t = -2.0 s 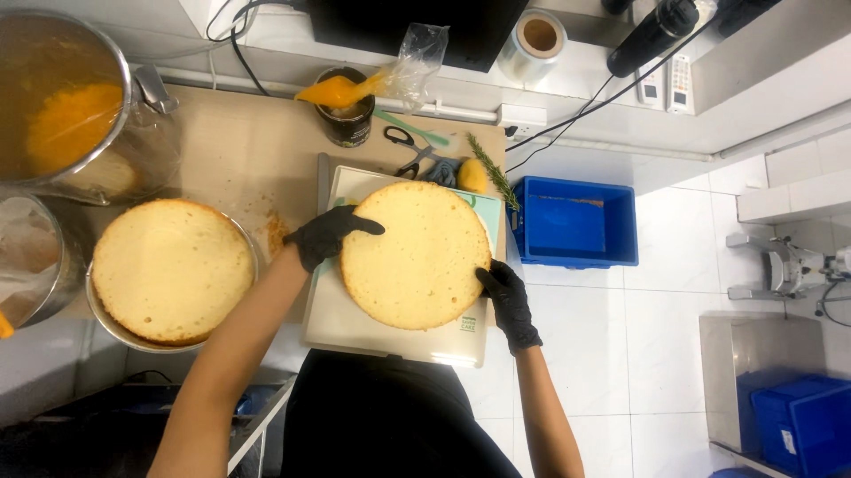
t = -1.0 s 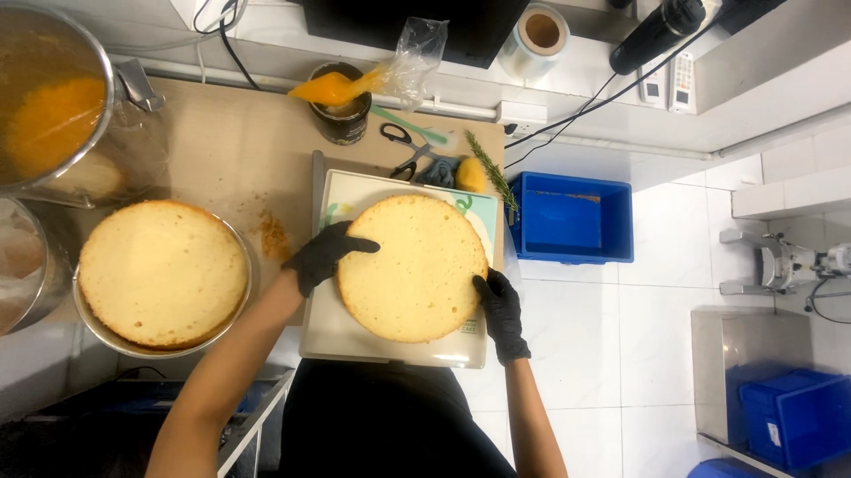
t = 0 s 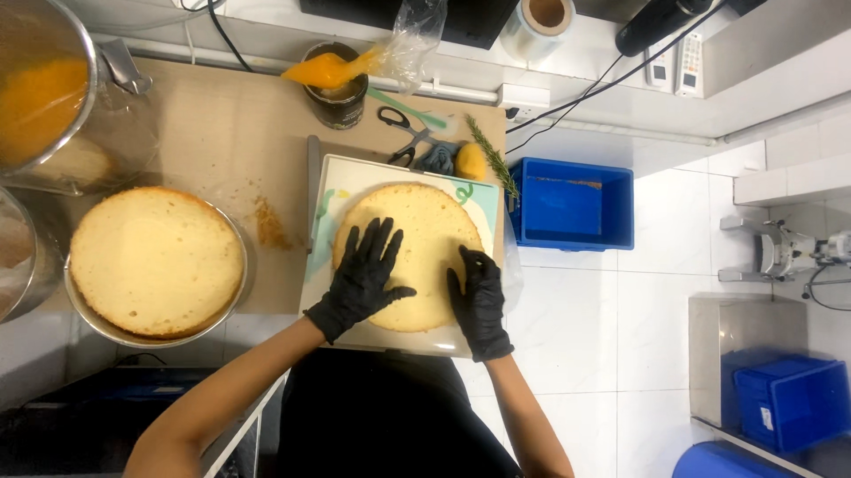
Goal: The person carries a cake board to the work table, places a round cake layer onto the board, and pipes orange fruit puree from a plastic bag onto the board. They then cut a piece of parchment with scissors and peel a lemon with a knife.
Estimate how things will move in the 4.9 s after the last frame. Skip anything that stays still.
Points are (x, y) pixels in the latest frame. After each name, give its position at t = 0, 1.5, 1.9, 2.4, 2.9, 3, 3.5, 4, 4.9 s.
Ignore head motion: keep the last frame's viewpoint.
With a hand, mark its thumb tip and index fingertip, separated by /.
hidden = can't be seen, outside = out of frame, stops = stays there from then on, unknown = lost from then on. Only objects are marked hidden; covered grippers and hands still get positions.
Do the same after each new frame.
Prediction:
left hand: (409, 284)/(391, 227) (424, 301)/(407, 226) (422, 300)/(408, 225) (414, 325)/(412, 248) (404, 338)/(409, 267) (405, 335)/(409, 266) (408, 338)/(410, 263) (414, 277)/(406, 229) (316, 259)/(302, 229)
right hand: (447, 274)/(466, 248) (403, 270)/(418, 219) (402, 268)/(421, 218) (425, 285)/(452, 235) (420, 337)/(463, 278) (419, 335)/(464, 278) (426, 337)/(465, 275) (412, 283)/(430, 230) (526, 133)/(535, 118)

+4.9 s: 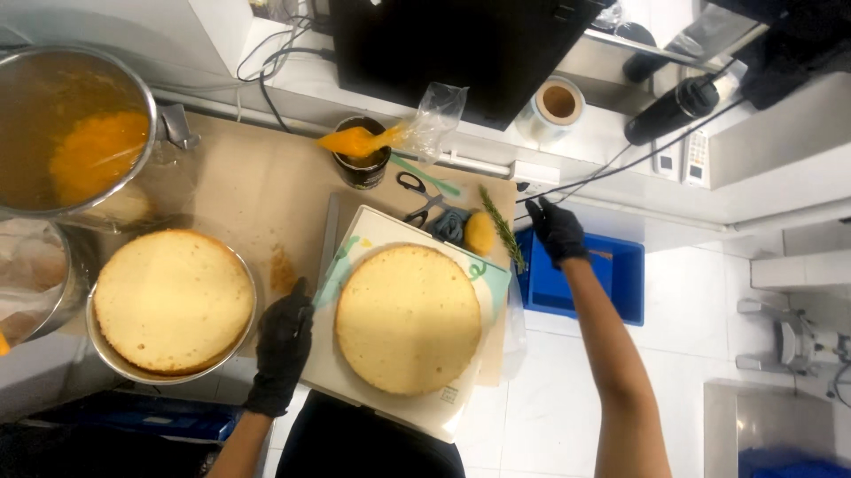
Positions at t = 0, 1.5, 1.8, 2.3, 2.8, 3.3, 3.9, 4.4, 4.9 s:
roll of clear cake collar film: (552, 109) (406, 199) (290, 201) (306, 212) (281, 201) stops
clear plastic collar strip: hidden hidden hidden hidden (270, 225) (182, 351) (276, 246) (283, 143) (258, 159)
left hand: (313, 313)/(305, 283) (281, 206)/(303, 184) (255, 179)/(272, 174) (264, 195)/(266, 187) (249, 166)/(255, 151) (213, 264)/(217, 227) (239, 254)/(234, 224) (259, 224)/(255, 207) (250, 199)/(250, 201)
right hand: (528, 207)/(538, 195) (416, 257)/(409, 215) (304, 231)/(297, 208) (326, 225)/(312, 217) (297, 273)/(292, 259) (226, 461)/(208, 442) (259, 272)/(268, 210) (237, 128)/(250, 131) (265, 150)/(262, 147)

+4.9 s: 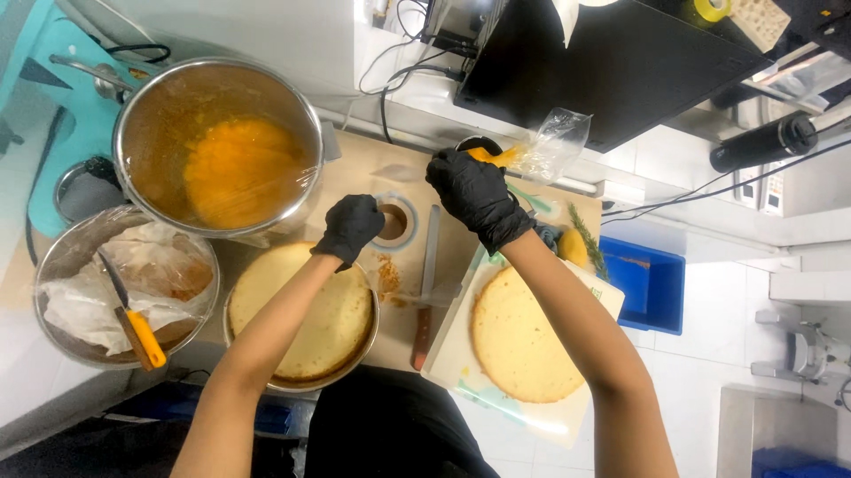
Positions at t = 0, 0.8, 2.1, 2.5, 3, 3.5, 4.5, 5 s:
black-handled scissors: (519, 213) (519, 213) (517, 210) (531, 203) (477, 302) (467, 311) (436, 353) (431, 323)
clear plastic collar strip: (403, 179) (396, 228) (404, 238) (404, 239) (401, 261) (403, 273) (407, 287) (408, 289)
left hand: (376, 213)/(371, 214) (371, 227)/(370, 219) (349, 250)/(360, 223) (348, 229)/(358, 214) (339, 233)/(346, 222) (339, 285)/(358, 271) (360, 294)/(365, 280) (355, 319)/(363, 300)
right hand: (435, 178)/(433, 175) (427, 232)/(428, 225) (490, 210)/(497, 213) (517, 194)/(511, 190) (510, 304)/(482, 300) (479, 329)/(444, 329) (457, 365)/(412, 369) (457, 327)/(406, 331)

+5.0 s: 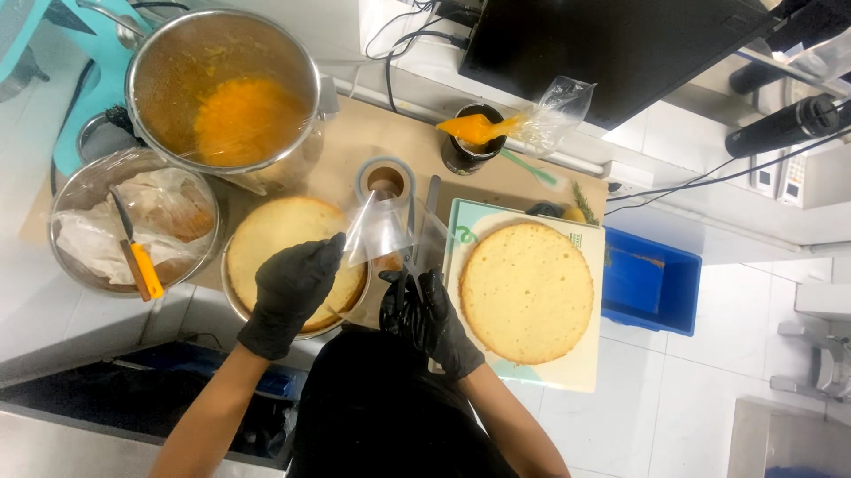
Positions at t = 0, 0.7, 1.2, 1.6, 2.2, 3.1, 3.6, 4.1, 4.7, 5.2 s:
black-handled scissors: (408, 266) (402, 264) (398, 254) (403, 238) (443, 247) (391, 190) stops
clear plastic collar strip: (387, 231) (378, 227) (374, 229) (358, 223) (216, 201) (396, 344) (475, 381) (507, 364) (496, 354) (496, 351)
left hand: (333, 256)/(341, 235) (326, 255)/(330, 237) (320, 256)/(323, 237) (308, 221)/(312, 210) (152, 249)/(142, 235) (405, 236)/(427, 215) (508, 238)/(518, 222) (464, 204)/(464, 198) (512, 218)/(526, 202) (526, 219)/(541, 210)
right hand: (434, 271)/(385, 277) (421, 276)/(381, 280) (410, 270)/(379, 266) (405, 255)/(388, 248) (458, 269)/(433, 245) (433, 297)/(443, 217) (672, 411)/(660, 386) (638, 304)/(640, 309) (569, 237)/(572, 233) (562, 236)/(565, 232)

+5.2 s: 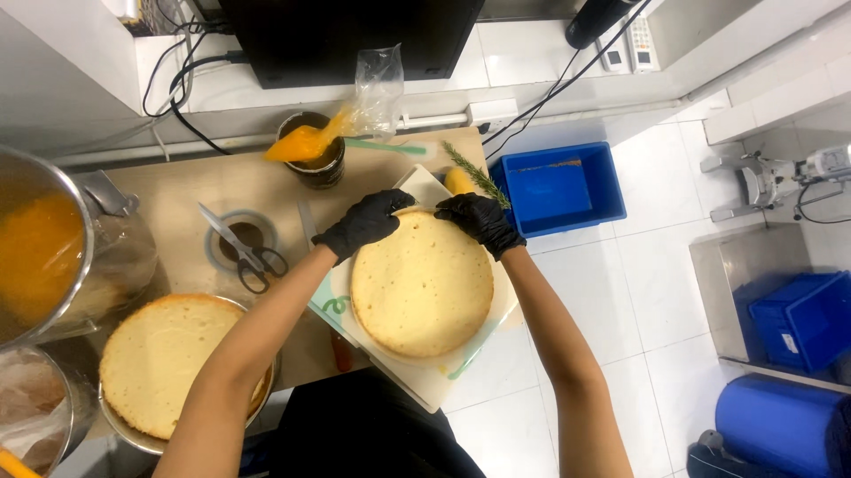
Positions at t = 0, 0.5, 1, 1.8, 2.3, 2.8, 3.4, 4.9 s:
clear plastic collar strip: (423, 358) (425, 359) (445, 364) (443, 360) (448, 357) (448, 365) (445, 369) (441, 372)
left hand: (396, 218)/(408, 201) (409, 213)/(411, 205) (310, 275)/(312, 272) (341, 323)/(339, 308) (336, 265)/(337, 260) (410, 224)/(406, 215) (413, 227)/(413, 216) (433, 221)/(425, 226)
right hand: (438, 218)/(443, 209) (437, 215)/(438, 206) (525, 219)/(526, 216) (379, 183)/(370, 180) (402, 223)/(390, 218) (444, 223)/(432, 216) (446, 219)/(438, 211) (461, 228)/(480, 229)

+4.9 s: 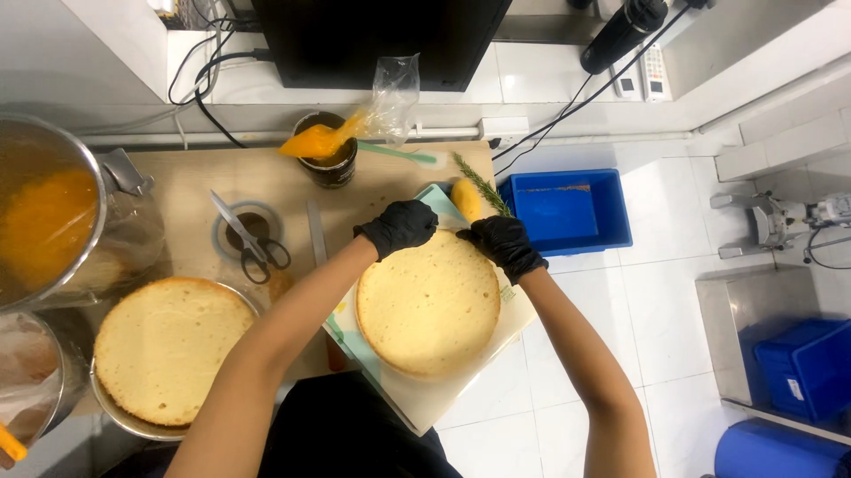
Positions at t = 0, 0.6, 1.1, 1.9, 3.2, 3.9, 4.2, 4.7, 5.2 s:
black-handled scissors: (250, 240) (250, 240) (250, 240) (250, 240) (250, 240) (246, 241) (270, 237) (267, 329) (266, 336)
small yellow tape roll: hidden hidden outside (336, 121) (227, 416) (123, 373) (90, 361) (86, 340) (124, 342)
left hand: (432, 226)/(424, 230) (431, 225)/(426, 229) (430, 232)/(424, 228) (323, 166)/(290, 89) (226, 397)/(239, 394) (137, 350)/(168, 337) (94, 334)/(125, 317) (93, 307)/(116, 298) (146, 306)/(166, 294)
right hand: (460, 235)/(478, 238) (455, 233)/(475, 235) outside (363, 124)/(341, 68) (303, 357)/(303, 356) (235, 258)/(248, 255) (264, 263)/(267, 231) (261, 354)/(256, 330) (263, 336)/(257, 342)

